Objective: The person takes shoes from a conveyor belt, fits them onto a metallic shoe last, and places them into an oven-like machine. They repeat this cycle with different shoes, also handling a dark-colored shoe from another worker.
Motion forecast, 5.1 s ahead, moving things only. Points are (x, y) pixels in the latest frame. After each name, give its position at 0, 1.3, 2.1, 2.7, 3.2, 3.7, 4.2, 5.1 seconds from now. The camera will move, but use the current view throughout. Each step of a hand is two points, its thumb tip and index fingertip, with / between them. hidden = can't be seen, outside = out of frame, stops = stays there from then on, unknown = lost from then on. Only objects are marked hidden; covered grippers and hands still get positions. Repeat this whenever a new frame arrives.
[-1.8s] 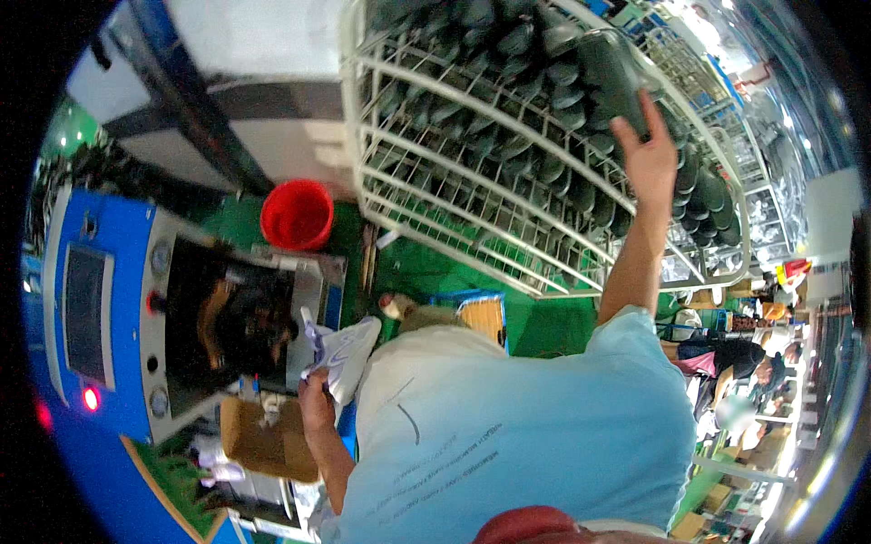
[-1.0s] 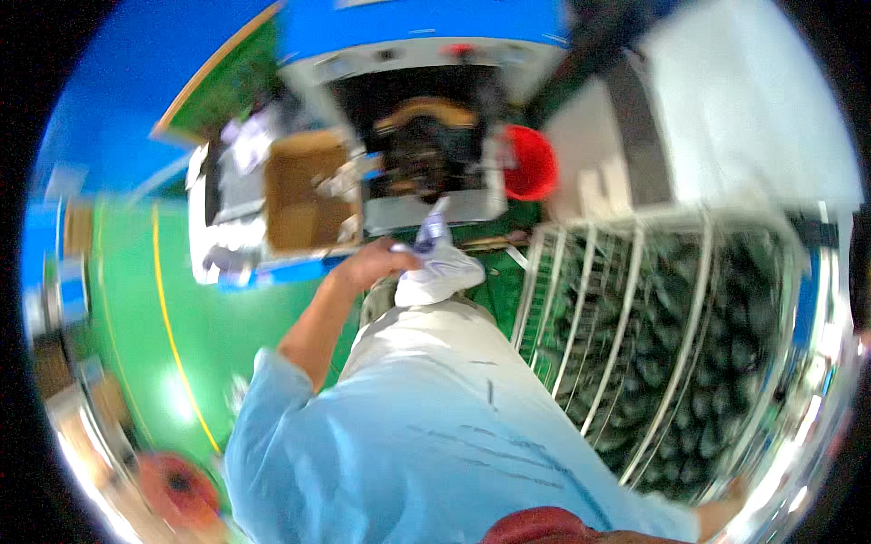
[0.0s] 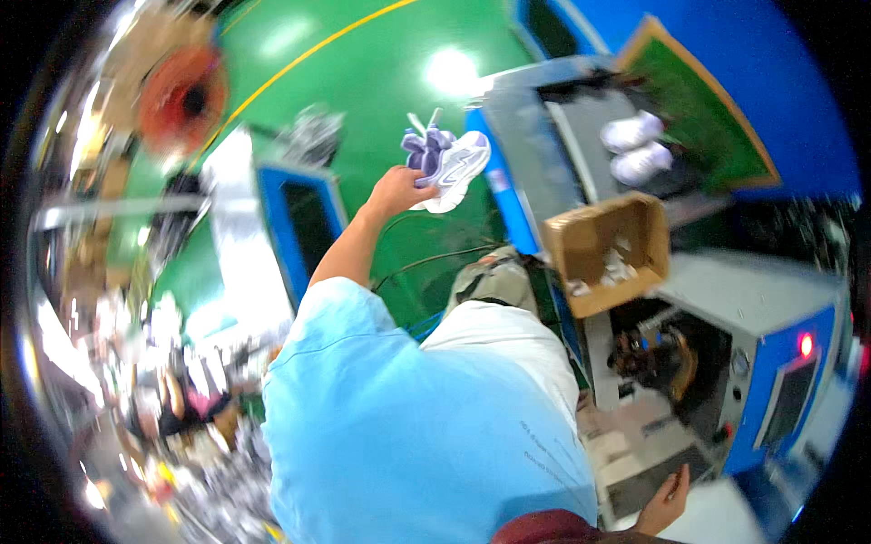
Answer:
white and lavender sneaker: (641, 163) (639, 144) (675, 322) (642, 439) (626, 433) (661, 394) (658, 385) (625, 423)
left hand: (431, 190)/(417, 183) (626, 149)/(622, 122) (628, 257)/(617, 255) (651, 330)/(636, 342) (619, 388)/(619, 372) (631, 375)/(628, 371) (632, 347)/(618, 348) (598, 401)/(601, 399)
right hand: (676, 475)/(685, 465) (746, 320)/(768, 332) (651, 303)/(661, 290) (639, 436)/(658, 416) (610, 436)/(632, 409) (660, 383)/(691, 391) (646, 373)/(686, 379) (612, 428)/(619, 407)

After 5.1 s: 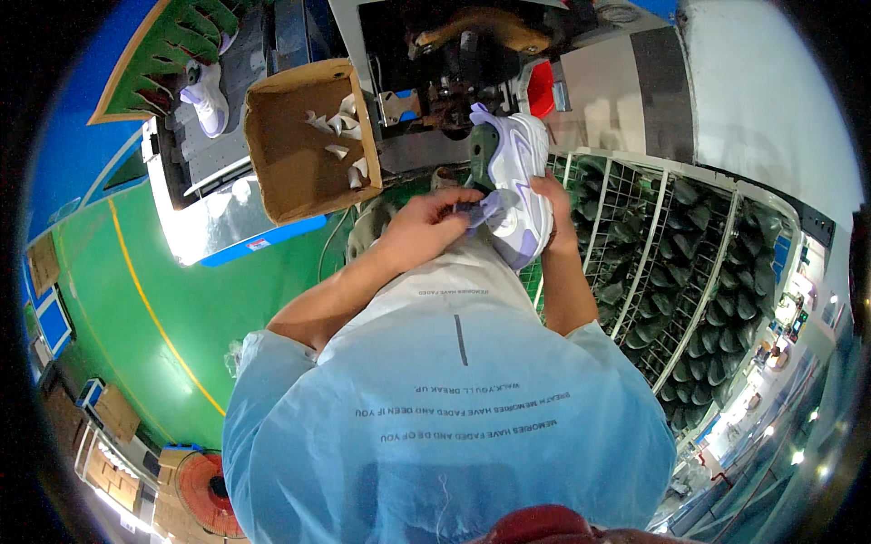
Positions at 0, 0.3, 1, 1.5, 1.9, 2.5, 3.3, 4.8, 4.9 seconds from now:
white and lavender sneaker: (514, 184) (516, 151) (490, 81) (491, 110) (479, 234) (411, 188) (476, 209) (209, 219) (209, 219)
white and lavender sneaker: (207, 98) (207, 98) (207, 98) (207, 98) (207, 98) (207, 98) hidden (206, 99) (197, 123)
dark green shoe last: (482, 152) hidden hidden hidden (479, 126) (667, 277) hidden hidden hidden
left hand: (465, 220)/(475, 203) (443, 197)/(443, 185) (410, 185)/(412, 179) (445, 152)/(439, 149) (454, 185)/(468, 203) (394, 171)/(410, 171) (472, 204)/(472, 196) (214, 115)/(213, 110) (208, 146)/(207, 137)
right hand: (534, 182)/(515, 155) (517, 154)/(535, 101) (474, 97)/(497, 46) (476, 139)/(509, 105) (502, 176)/(528, 159) (638, 313)/(668, 303) (685, 425)/(684, 423) (385, 1)/outside outside

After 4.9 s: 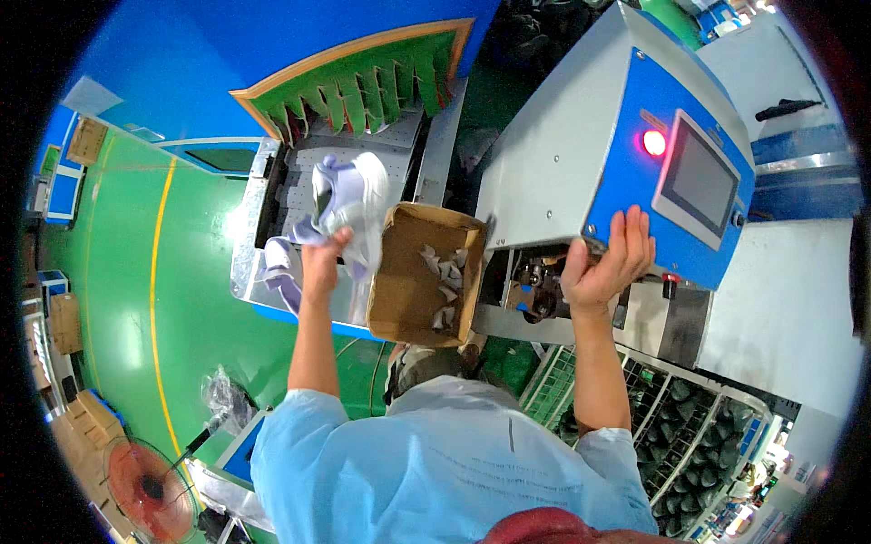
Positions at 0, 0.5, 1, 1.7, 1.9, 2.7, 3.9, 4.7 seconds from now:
white and lavender sneaker: (350, 207) (549, 390) (568, 389) (588, 336) (572, 314) (585, 325) (521, 421) (583, 452)
dark green shoe last: (353, 192) (503, 359) hidden hidden hidden hidden (625, 422) hidden
left hand: (346, 232)/(343, 220) (517, 411)/(517, 354) (520, 358)/(519, 358) (549, 340)/(546, 331) (542, 320)/(540, 317) (522, 319)/(519, 324) (505, 403)/(490, 394) (564, 436)/(555, 434)
right hand: (581, 246)/(625, 216) (554, 366)/(536, 335) (571, 381)/(570, 340) (586, 325)/(616, 292) (557, 311)/(587, 271) (569, 327)/(605, 308) (615, 452)/(629, 437) outside

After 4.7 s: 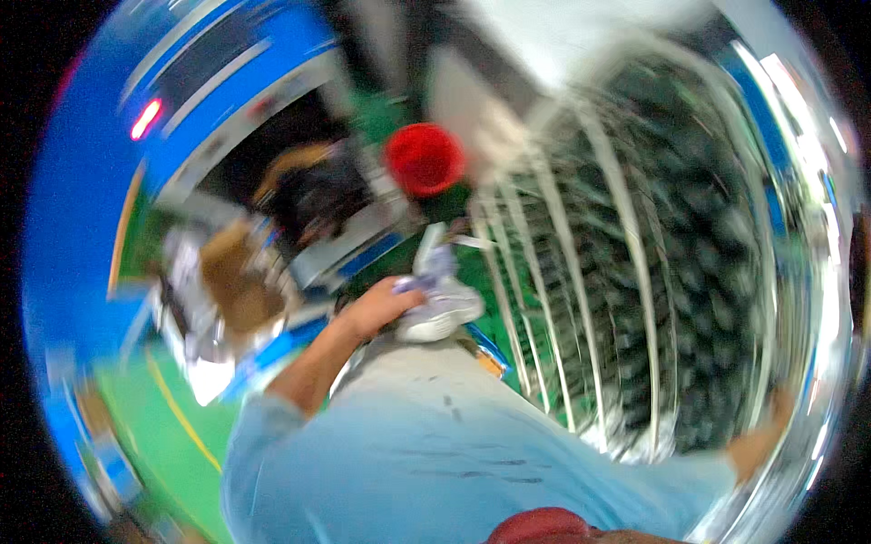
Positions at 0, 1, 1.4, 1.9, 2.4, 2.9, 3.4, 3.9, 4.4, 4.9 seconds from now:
white and lavender sneaker: hidden (192, 348) (243, 432) outside hidden hidden hidden hidden hidden hidden
white and lavender sneaker: (438, 302) (218, 323) (268, 406) outside hidden hidden hidden hidden hidden hidden
white and lavender sneaker: (201, 224) (201, 224) (201, 224) (201, 224) (201, 224) (202, 231) (182, 256) (214, 245) (297, 237) (290, 251)
dark green shoe last: hidden hidden hidden hidden (191, 215) (195, 221) (167, 270) (194, 249) hidden hidden
left hand: (423, 298)/(426, 303) (236, 340)/(229, 342) (284, 425)/(281, 428) outside (227, 277)/(219, 281) (212, 237)/(202, 238) (196, 294)/(191, 265) (235, 270)/(219, 254) (309, 262)/(304, 259) (297, 282)/(273, 257)
right hand: (765, 363)/(773, 350) (670, 146)/(680, 119) (392, 133)/(388, 111) (292, 177)/(284, 166) (193, 159)/(186, 126) (203, 168)/(199, 127) (189, 278)/(187, 201) (221, 284)/(233, 195) (306, 265)/(300, 189) (290, 267)/(293, 200)

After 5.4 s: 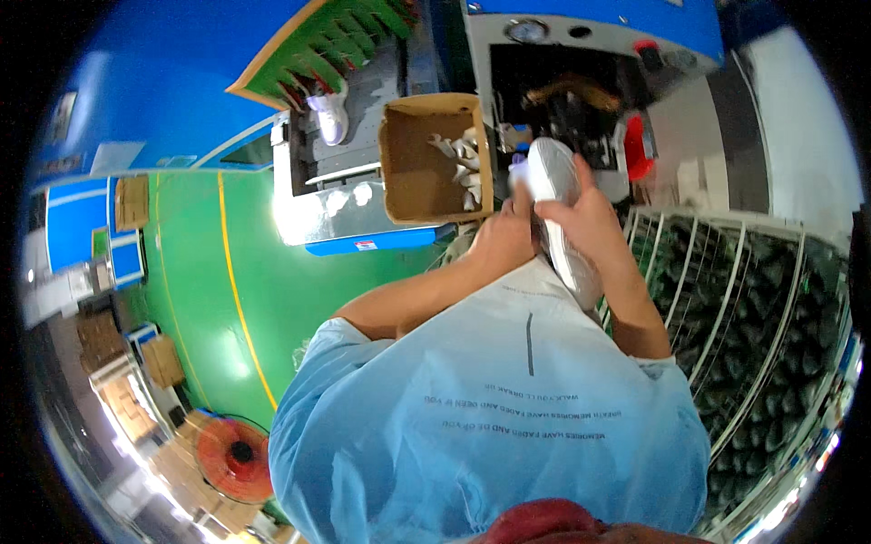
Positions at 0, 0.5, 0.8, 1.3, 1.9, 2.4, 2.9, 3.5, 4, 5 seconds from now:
white and lavender sneaker: (558, 211) (603, 231) (621, 227) (594, 221) (598, 147) (578, 126) (585, 150) (553, 252) (556, 264) (639, 317)
dark green shoe last: hidden (553, 195) (582, 195) (557, 225) hidden hidden hidden (591, 170) (573, 150) (638, 496)
left hand: (526, 232)/(514, 183) (521, 264)/(515, 259) (551, 228)/(551, 228) (545, 215)/(540, 201) (570, 180)/(577, 179) (483, 166)/(488, 176) (541, 180)/(546, 194) (530, 221)/(539, 232) (500, 213)/(510, 224) (625, 241)/(614, 253)
right hand: (544, 209)/(580, 161) (606, 204)/(593, 189) (645, 228)/(621, 194) (609, 233)/(594, 177) (587, 148)/(622, 104) (572, 138)/(597, 96) (582, 184)/(614, 150) (598, 183)/(589, 180) (581, 168)/(587, 164) (627, 496)/(635, 487)

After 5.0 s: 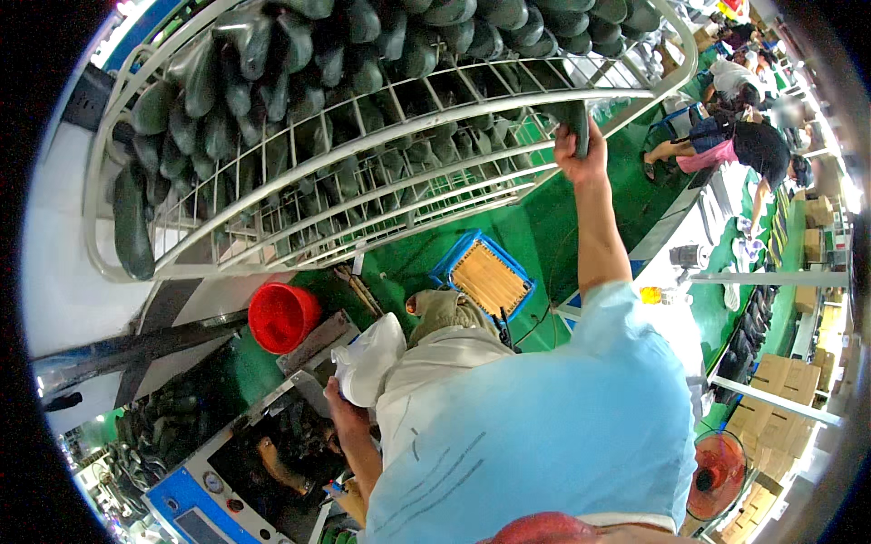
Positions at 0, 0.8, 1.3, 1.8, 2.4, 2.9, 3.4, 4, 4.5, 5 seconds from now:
white and lavender sneaker: (367, 359) (367, 349) (369, 364) (366, 365) (372, 364) (367, 372) outside (453, 531) stops
white and lavender sneaker: (399, 537) (399, 537) (399, 537) (399, 537) (399, 537) (399, 537) (399, 537) (399, 537) (382, 532) outside
dark green shoe last: (574, 125) (539, 88) hidden hidden hidden hidden hidden hidden hidden hidden
left hand: (330, 381)/(347, 367) (337, 373)/(348, 364) (339, 396)/(353, 379) (336, 389)/(348, 379) (340, 395)/(353, 378) (347, 405)/(356, 393) (438, 543)/(434, 537) (403, 518)/(408, 532) (389, 532)/(393, 535) (391, 543)/(365, 532)
right hand: (585, 115)/(567, 117) (535, 102)/(538, 86) (545, 94)/(548, 72) (518, 103)/(519, 74) (550, 113)/(552, 82) (555, 110)/(560, 99) (318, 362)/(308, 349) outside outside outside

